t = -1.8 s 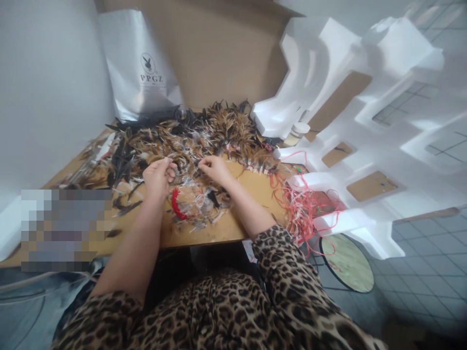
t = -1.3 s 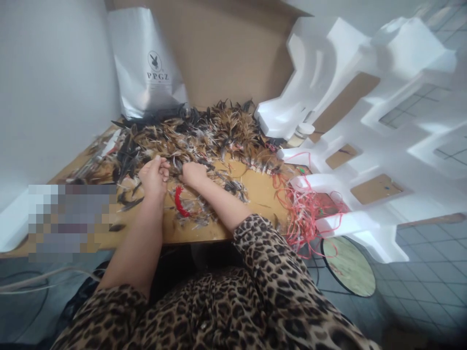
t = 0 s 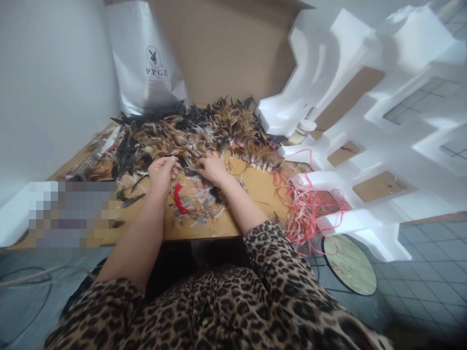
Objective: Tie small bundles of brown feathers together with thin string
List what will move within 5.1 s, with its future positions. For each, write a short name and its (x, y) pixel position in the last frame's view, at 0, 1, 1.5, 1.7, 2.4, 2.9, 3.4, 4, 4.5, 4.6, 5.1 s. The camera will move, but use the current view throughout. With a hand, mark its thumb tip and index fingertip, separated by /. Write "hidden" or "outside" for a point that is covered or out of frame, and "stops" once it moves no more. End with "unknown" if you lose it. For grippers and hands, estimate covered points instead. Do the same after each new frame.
small bundle of brown feathers: (176, 161) (187, 160) (192, 164) (192, 164) (182, 161) (190, 162) (192, 163) (185, 161) (191, 162) stops
left hand: (175, 159)/(177, 160) (182, 169)/(190, 163) (192, 170)/(195, 165) (192, 169)/(193, 167) (186, 162)/(183, 161) (190, 166)/(190, 164) (191, 169)/(192, 167) (188, 166)/(185, 163) (192, 169)/(191, 167) stops
right hand: (199, 170)/(199, 168) (205, 164)/(202, 163) (201, 166)/(198, 166) (202, 164)/(198, 164) (194, 164)/(194, 166) (198, 159)/(199, 160) (200, 158)/(200, 157) (212, 152)/(212, 150) (196, 159)/(197, 161) (196, 160)/(196, 163) (198, 158)/(202, 162)

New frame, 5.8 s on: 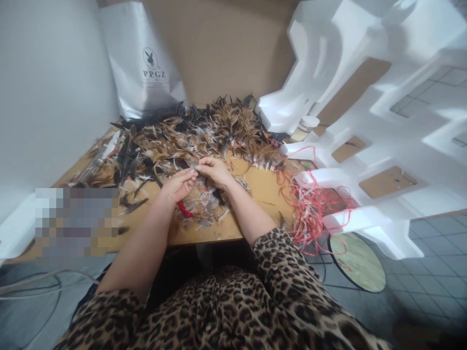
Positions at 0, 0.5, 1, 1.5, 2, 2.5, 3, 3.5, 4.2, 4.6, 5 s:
small bundle of brown feathers: (193, 167) (194, 166) (195, 167) (195, 166) (190, 164) (190, 165) (182, 162) (182, 162) (187, 163) (192, 166) (192, 163)
brown feather: hidden hidden hidden hidden hidden hidden hidden (207, 170) (207, 167) (205, 165) (199, 164)
left hand: (195, 174)/(195, 170) (197, 172)/(197, 170) (199, 173)/(199, 171) (200, 174)/(199, 172) (193, 169)/(192, 168) (193, 170)/(191, 168) (188, 167)/(187, 166) (187, 167)/(186, 167) (193, 169)/(190, 169) (198, 172)/(197, 171) (195, 168)/(195, 168)
right hand: (196, 168)/(198, 166) (196, 165)/(199, 167) (196, 167)/(199, 169) (195, 167)/(199, 169) (196, 167)/(196, 163) (193, 172)/(194, 166) (216, 163)/(216, 165) (211, 174)/(213, 175) (215, 168)/(215, 168) (213, 165)/(214, 165) (204, 165)/(205, 164)

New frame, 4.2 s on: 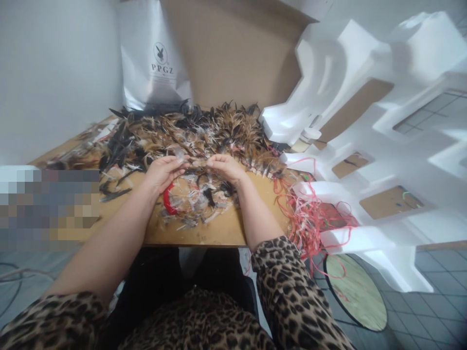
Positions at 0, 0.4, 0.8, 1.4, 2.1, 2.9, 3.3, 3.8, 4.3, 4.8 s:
small bundle of brown feathers: (180, 155) (185, 159) (184, 156) (188, 159) (175, 154) (181, 156) (184, 159) (184, 156) (184, 157) (187, 161)
dark brown feather: hidden hidden hidden hidden hidden hidden (195, 171) (203, 156) (195, 161) (197, 170)
left hand: (185, 162)/(182, 162) (190, 166)/(189, 166) (188, 162)/(188, 161) (190, 166)/(191, 165) (180, 158)/(179, 158) (185, 164)/(184, 162) (187, 167)/(184, 165) (187, 165)/(186, 163) (188, 165)/(186, 165) (192, 170)/(191, 170)
right hand: (208, 164)/(209, 165) (207, 160)/(208, 162) (197, 159)/(199, 159) (198, 160)/(200, 164) (197, 169)/(196, 169) (198, 167)/(197, 168) (196, 175)/(196, 178) (209, 154)/(207, 152) (201, 159)/(200, 158) (200, 172)/(202, 172)

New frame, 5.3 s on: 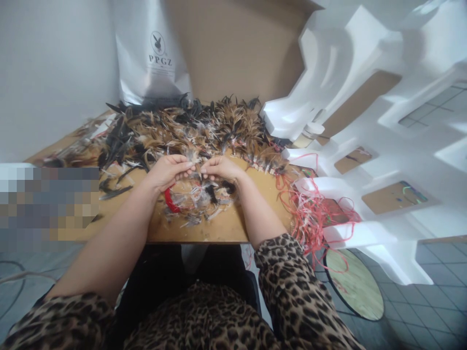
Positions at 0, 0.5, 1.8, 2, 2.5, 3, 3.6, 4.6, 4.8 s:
small bundle of brown feathers: (190, 157) (191, 158) (190, 156) (187, 154) (179, 153) (182, 155) (182, 155) (176, 148) (176, 147)
golden brown feather: hidden hidden hidden hidden hidden hidden (198, 172) (204, 164) (204, 165)
left hand: (194, 166)/(192, 166) (194, 166)/(193, 166) (195, 165)/(195, 164) (191, 162)/(190, 162) (185, 159)/(182, 159) (188, 161)/(184, 162) (188, 162)/(185, 162) (183, 155)/(182, 155) (184, 154)/(181, 155)
right hand: (200, 171)/(202, 172) (194, 174)/(199, 175) (192, 156)/(199, 161) (193, 158)/(195, 161) (196, 175)/(195, 176) (198, 174)/(199, 176) (201, 175)/(201, 175) (206, 158)/(209, 158) (205, 161)/(209, 161)

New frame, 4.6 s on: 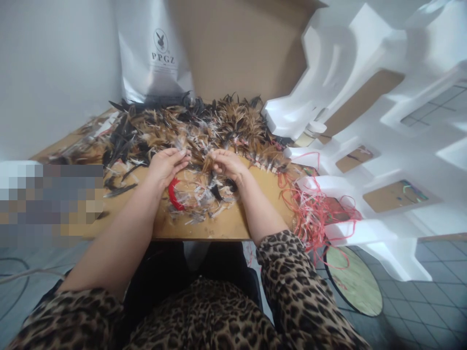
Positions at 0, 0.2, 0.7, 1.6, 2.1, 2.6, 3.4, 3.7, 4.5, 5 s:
small bundle of brown feathers: (180, 146) (180, 145) (189, 153) (187, 149) (192, 154) (194, 157) (186, 153) (183, 151) (196, 160) (179, 147)
golden brown feather: (208, 162) (208, 164) (206, 167) (198, 160) hidden hidden hidden hidden hidden hidden
left hand: (187, 154)/(186, 154) (189, 152)/(185, 154) (197, 162)/(194, 163) (192, 156)/(188, 157) (196, 162)/(196, 162) (198, 166)/(198, 166) (191, 159)/(192, 160) (191, 156)/(189, 159) (199, 168)/(198, 168) (185, 153)/(185, 155)
right hand: (210, 156)/(213, 156) (209, 159)/(212, 159) (207, 159)/(210, 160) (197, 156)/(198, 158) (201, 153)/(205, 157) (200, 155)/(205, 160) (182, 189)/(184, 188) (192, 170)/(193, 171) (204, 160)/(204, 163) (205, 162)/(204, 163)

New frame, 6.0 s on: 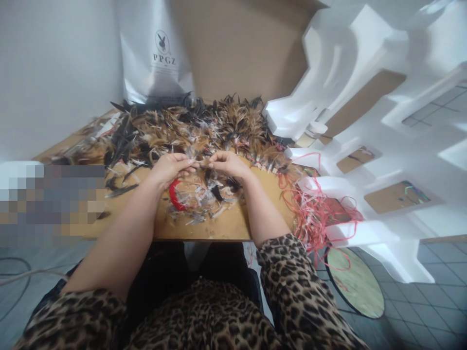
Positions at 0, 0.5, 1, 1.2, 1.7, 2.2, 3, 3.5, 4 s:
small bundle of brown feathers: (189, 153) (186, 148) (191, 152) (193, 155) (187, 152) (183, 150) (181, 146) (188, 150) (188, 149)
brown feather: (205, 163) (200, 155) (198, 155) hidden hidden hidden hidden hidden hidden
left hand: (195, 162)/(194, 164) (192, 155)/(192, 156) (195, 159)/(195, 160) (197, 163)/(197, 163) (192, 158)/(193, 160) (190, 156)/(189, 157) (188, 152)/(187, 152) (194, 154)/(193, 155) (195, 155)/(192, 156)
right hand: (209, 166)/(211, 165) (200, 155)/(201, 156) (202, 153)/(207, 160) (201, 155)/(205, 161) (199, 167)/(203, 169) (204, 167)/(204, 170) (203, 160)/(204, 163) (199, 152)/(201, 159) (198, 154)/(201, 161)

